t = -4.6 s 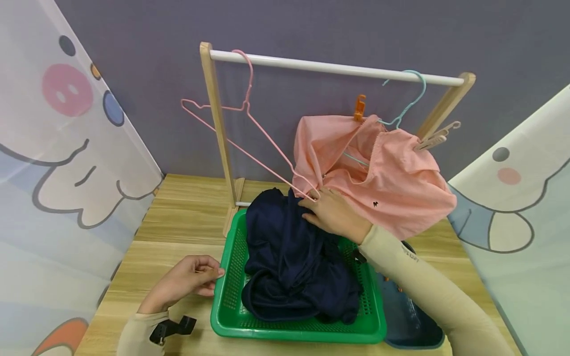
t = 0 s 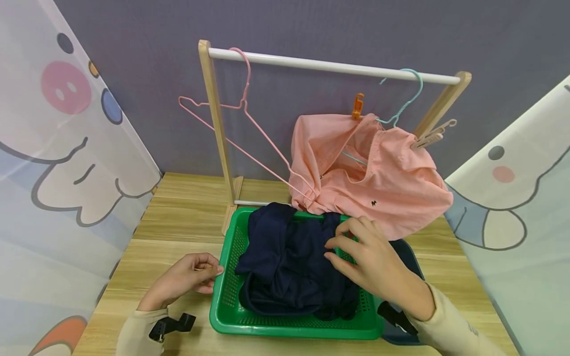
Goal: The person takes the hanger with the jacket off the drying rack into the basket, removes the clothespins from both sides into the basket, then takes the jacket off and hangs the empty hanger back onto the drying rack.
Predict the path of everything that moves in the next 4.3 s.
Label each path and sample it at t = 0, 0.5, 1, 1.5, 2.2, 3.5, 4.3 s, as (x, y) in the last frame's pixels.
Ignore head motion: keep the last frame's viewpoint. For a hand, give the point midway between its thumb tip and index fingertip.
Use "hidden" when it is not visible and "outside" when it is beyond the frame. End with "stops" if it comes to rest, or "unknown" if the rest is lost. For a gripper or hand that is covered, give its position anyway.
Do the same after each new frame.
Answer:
right hand: (327, 258) (336, 224) (332, 219) (340, 239) (312, 223) (312, 256) (288, 268)

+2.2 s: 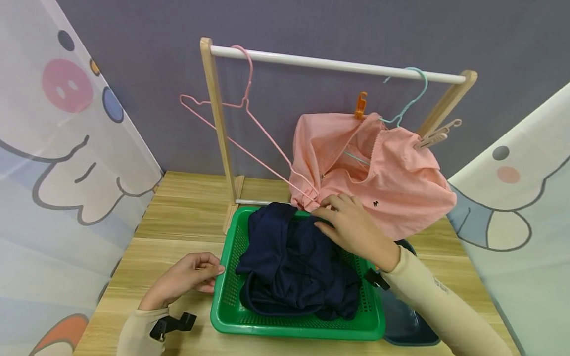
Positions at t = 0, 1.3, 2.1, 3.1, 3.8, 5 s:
right hand: (313, 223) (314, 257) (290, 268) (276, 286) (263, 327) (272, 293)

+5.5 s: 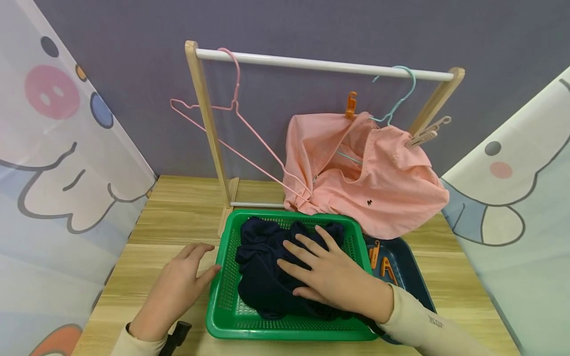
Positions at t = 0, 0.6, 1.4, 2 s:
left hand: (212, 262) (231, 240) (310, 124) (309, 117)
right hand: (284, 286) (325, 244) (449, 173) (451, 168)

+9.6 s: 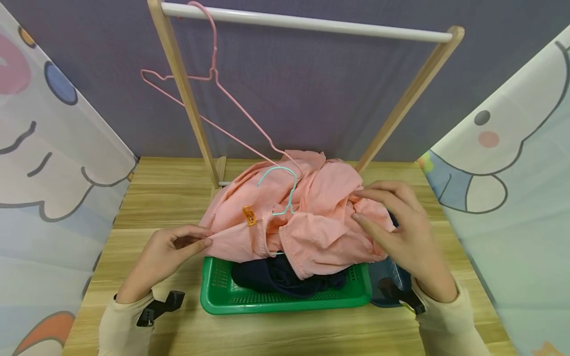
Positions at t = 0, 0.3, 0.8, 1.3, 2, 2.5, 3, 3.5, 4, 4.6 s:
light blue hanger: (289, 209) (287, 208) (283, 171) (284, 171) (288, 208) (287, 207) (287, 207) (287, 207) (288, 208) (291, 211)
orange clothespin: (249, 216) (249, 216) (250, 214) (249, 213) (308, 217) (408, 225) (412, 244) (381, 264) (381, 264) hidden
right hand: (358, 208) (277, 216) (246, 220) (246, 219) (314, 224) (415, 233) (420, 253) (417, 250) (372, 228) (332, 231)

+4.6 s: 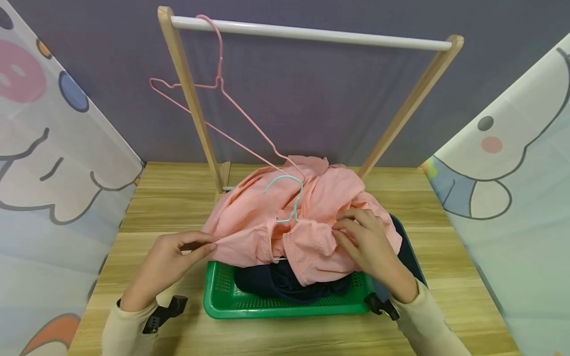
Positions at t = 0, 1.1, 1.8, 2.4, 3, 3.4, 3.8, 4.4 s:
light blue hanger: (294, 215) (274, 211) (244, 200) (249, 199) (301, 209) (343, 212) (389, 208) (443, 175)
left hand: (211, 249) (230, 228) (204, 221) (209, 222) (255, 228) (290, 233) (293, 244) (244, 265)
right hand: (334, 235) (338, 232) (385, 235) (378, 230) (326, 218) (353, 217) (408, 212) (473, 179)

